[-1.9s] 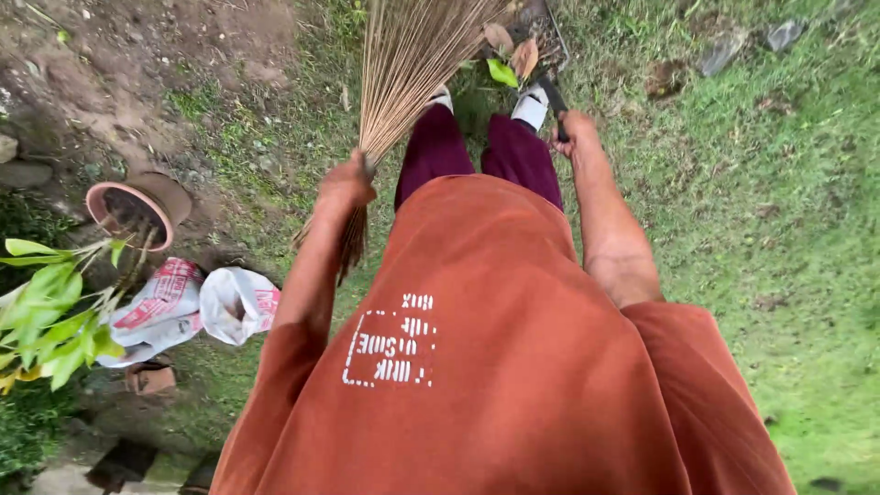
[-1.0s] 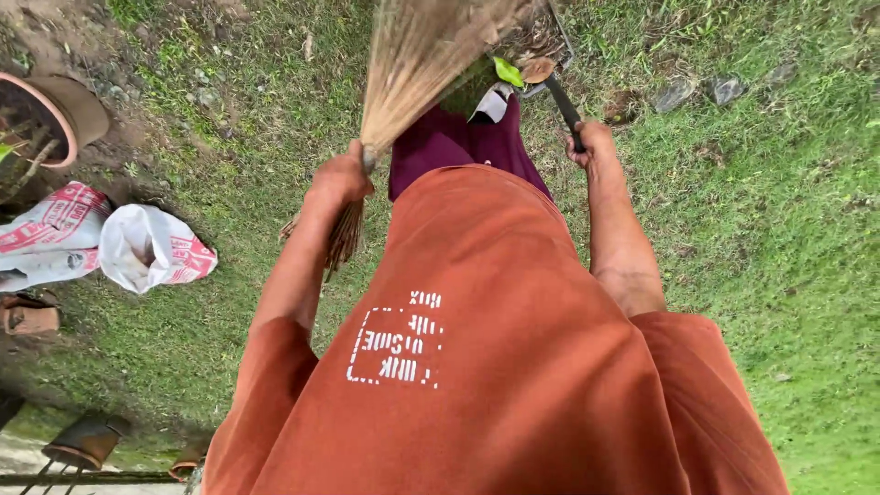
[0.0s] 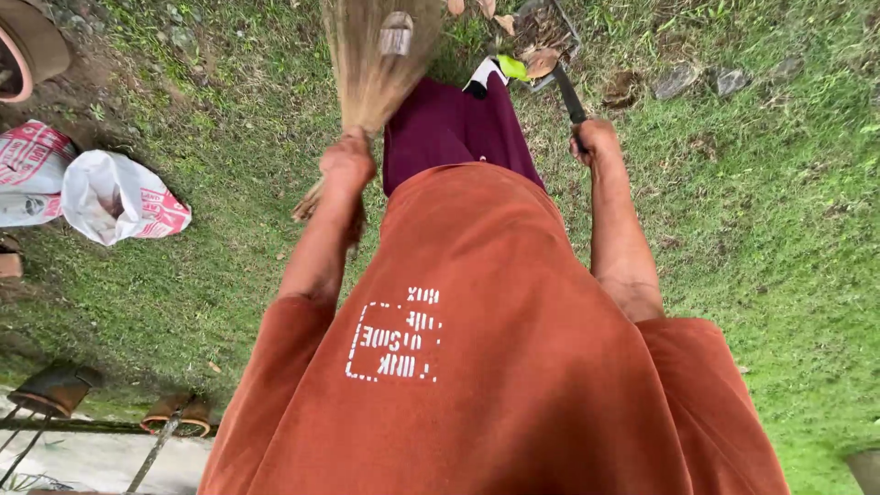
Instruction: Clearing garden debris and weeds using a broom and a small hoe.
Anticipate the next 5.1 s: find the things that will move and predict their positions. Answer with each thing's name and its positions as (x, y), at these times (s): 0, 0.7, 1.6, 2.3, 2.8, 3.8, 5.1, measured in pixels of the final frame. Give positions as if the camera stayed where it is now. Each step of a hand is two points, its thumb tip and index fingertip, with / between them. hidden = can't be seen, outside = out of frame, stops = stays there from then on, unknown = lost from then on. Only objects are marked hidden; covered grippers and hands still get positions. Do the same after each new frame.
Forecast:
straw stick broom: (371, 80) (377, 51) (467, 86) (438, 105) (451, 58) (354, 100) (428, 139)
dustpan with long black handle: (542, 44) (533, 51) (555, 70) (551, 73) (545, 74) (527, 95) (520, 151)
left hand: (359, 154)/(346, 137) (370, 108)/(362, 95) (408, 142)/(408, 131) (378, 191)/(377, 167) (413, 114)/(413, 100) (298, 180)/(295, 144) (387, 177)/(387, 167)
right hand: (575, 129)/(573, 130) (568, 122)/(567, 123) (578, 138)/(576, 138) (571, 142)/(567, 142) (567, 149)/(566, 150) (550, 177)/(547, 179) (506, 201)/(506, 202)

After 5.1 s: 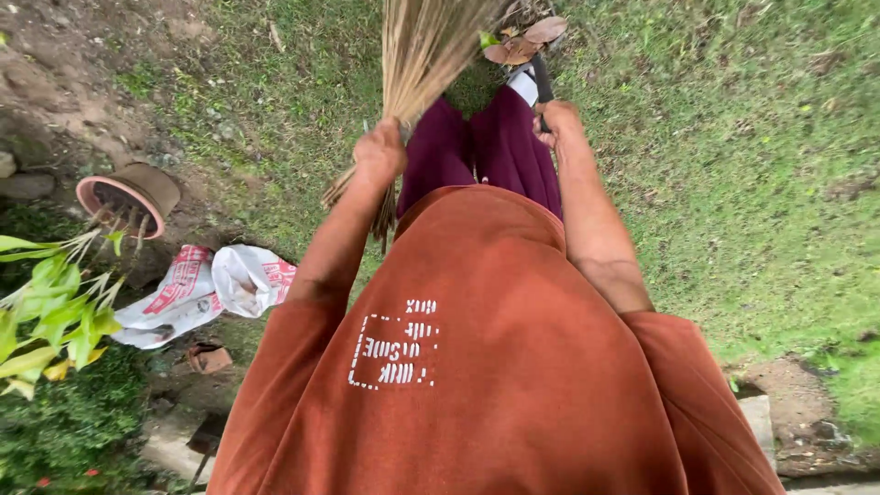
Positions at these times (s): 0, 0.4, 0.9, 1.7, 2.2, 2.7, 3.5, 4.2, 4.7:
straw stick broom: (410, 80) (391, 104) (423, 108) (457, 54) (457, 104) (509, 153) (458, 201) (496, 233) (537, 193)
dustpan with long black handle: (525, 39) (537, 38) (546, 46) (628, 69) (627, 120) (618, 133) (591, 156) (598, 173) (611, 181)
left hand: (390, 141)/(387, 132) (384, 210)/(359, 179) (407, 214)/(382, 179) (447, 137)/(418, 89) (452, 189)/(414, 150) (457, 229)/(454, 202) (445, 273)/(429, 245) (479, 304)/(470, 286) (521, 230)/(518, 211)
right hand: (538, 105)/(538, 106) (535, 110)/(538, 113) (551, 122)/(554, 119) (654, 229)/(658, 206) (632, 223)/(634, 212) (623, 206)/(622, 201) (598, 208)/(599, 207) (607, 223)/(608, 224) (633, 248)/(628, 246)

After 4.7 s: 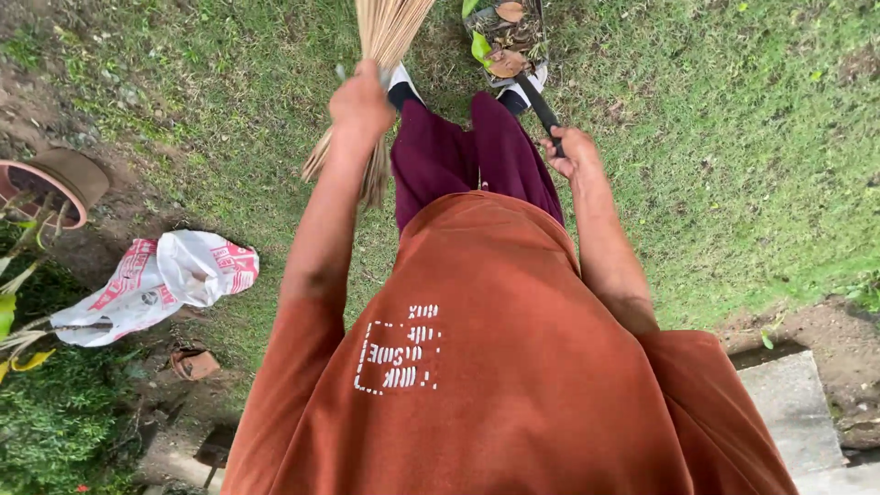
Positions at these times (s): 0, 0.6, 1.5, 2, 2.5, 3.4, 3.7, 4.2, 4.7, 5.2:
straw stick broom: (382, 41) (382, 104) (389, 72) (440, 116) (439, 64) outside outside outside outside hidden
dustpan with long black handle: (509, 41) (529, 43) (544, 46) (548, 51) (559, 45) outside outside outside outside hidden
left hand: (377, 99)/(365, 72) (368, 213)/(351, 184) (389, 136)/(373, 119) (410, 203)/(399, 188) (424, 131)/(418, 123) (452, 107)/(447, 85) outside outside outside unknown
right hand: (554, 130)/(550, 131) (545, 119)/(545, 119) (559, 110)/(560, 111) (556, 115)/(556, 114) (564, 105)/(567, 104) (700, 3)/outside outside outside outside outside

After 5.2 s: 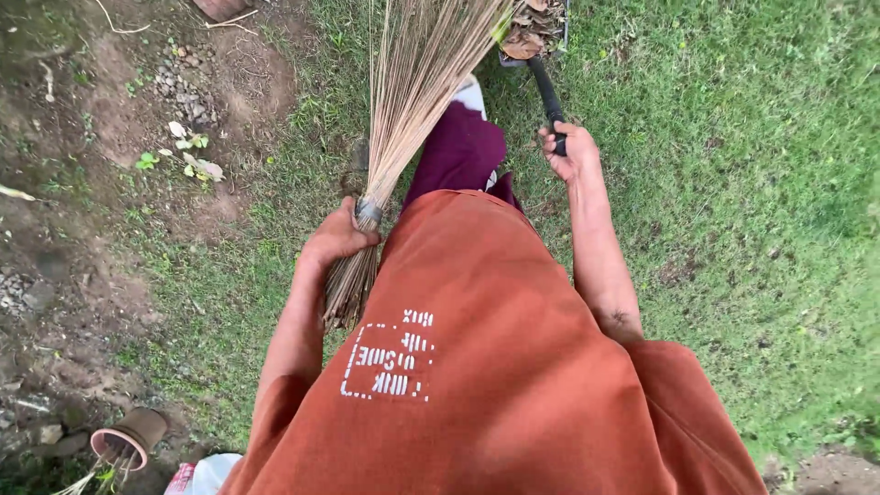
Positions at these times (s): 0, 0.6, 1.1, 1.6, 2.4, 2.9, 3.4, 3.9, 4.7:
straw stick broom: (400, 131) (383, 19) outside outside outside outside outside outside outside
dustpan with long black handle: (532, 30) outside outside outside outside outside outside outside outside
left hand: (376, 238)/(360, 209) (375, 110)/(359, 103) outside outside outside outside outside outside outside
right hand: (559, 123)/(553, 125) (576, 19)/(572, 24) outside outside outside outside outside outside outside

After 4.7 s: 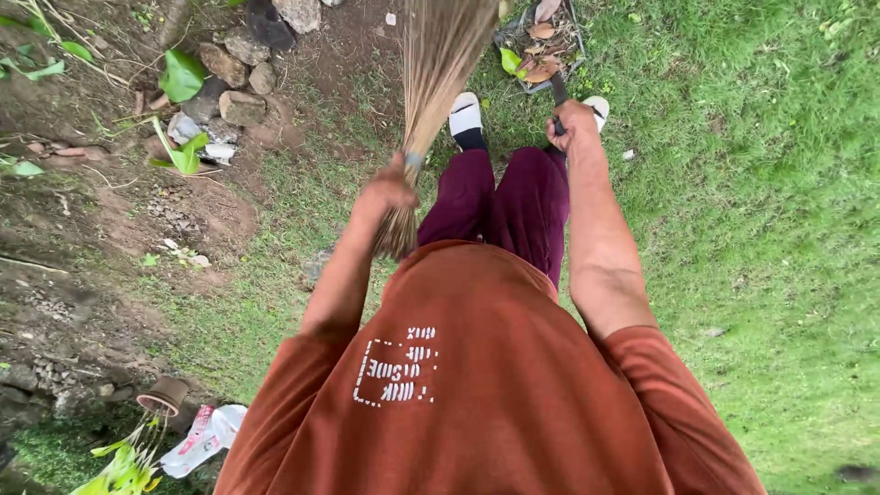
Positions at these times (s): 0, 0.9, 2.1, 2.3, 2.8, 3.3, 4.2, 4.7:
straw stick broom: (432, 96) (468, 128) (497, 125) (513, 156) (497, 61) (514, 167) (455, 186) (464, 221)
dustpan with long black handle: (542, 49) (561, 46) (594, 78) (601, 86) (599, 85) (613, 93) (584, 105) (570, 116)
left hand: (411, 201)/(392, 149) (457, 258)/(424, 201) (483, 222)/(469, 193) (484, 277)/(469, 232) (487, 145)/(466, 103) (491, 286)/(458, 232) (463, 290)/(425, 254) (471, 312)/(437, 278)
right hand: (555, 107)/(559, 106) (559, 114)/(561, 112) (591, 151)/(594, 154) (593, 151)/(596, 152) (615, 156)/(612, 158) (609, 155)/(609, 158) (589, 149)/(589, 152) (608, 177)/(605, 181)

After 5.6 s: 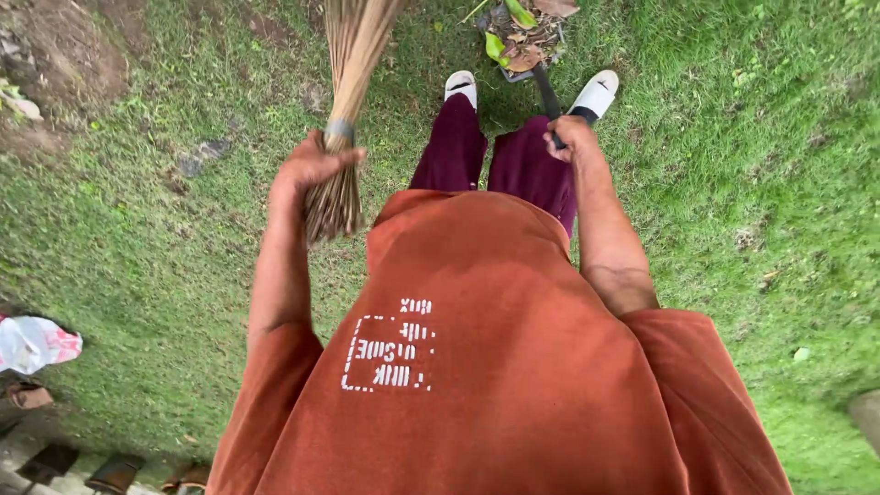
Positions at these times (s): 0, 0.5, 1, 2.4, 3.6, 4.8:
straw stick broom: (351, 83) (428, 122) (433, 140) (410, 161) (475, 159) (463, 152)
dustpan with long black handle: (527, 41) (533, 43) (534, 51) (529, 77) (546, 72) (547, 88)
left hand: (364, 164)/(335, 140) (424, 229)/(397, 194) (440, 204)/(440, 207) (435, 211)/(410, 193) (449, 242)/(440, 228) (464, 214)/(444, 194)
right hand: (548, 123)/(551, 124) (559, 121)/(562, 121) (571, 124)/(572, 127) (574, 137)/(572, 143) (576, 129)/(572, 136) (579, 139)/(576, 143)

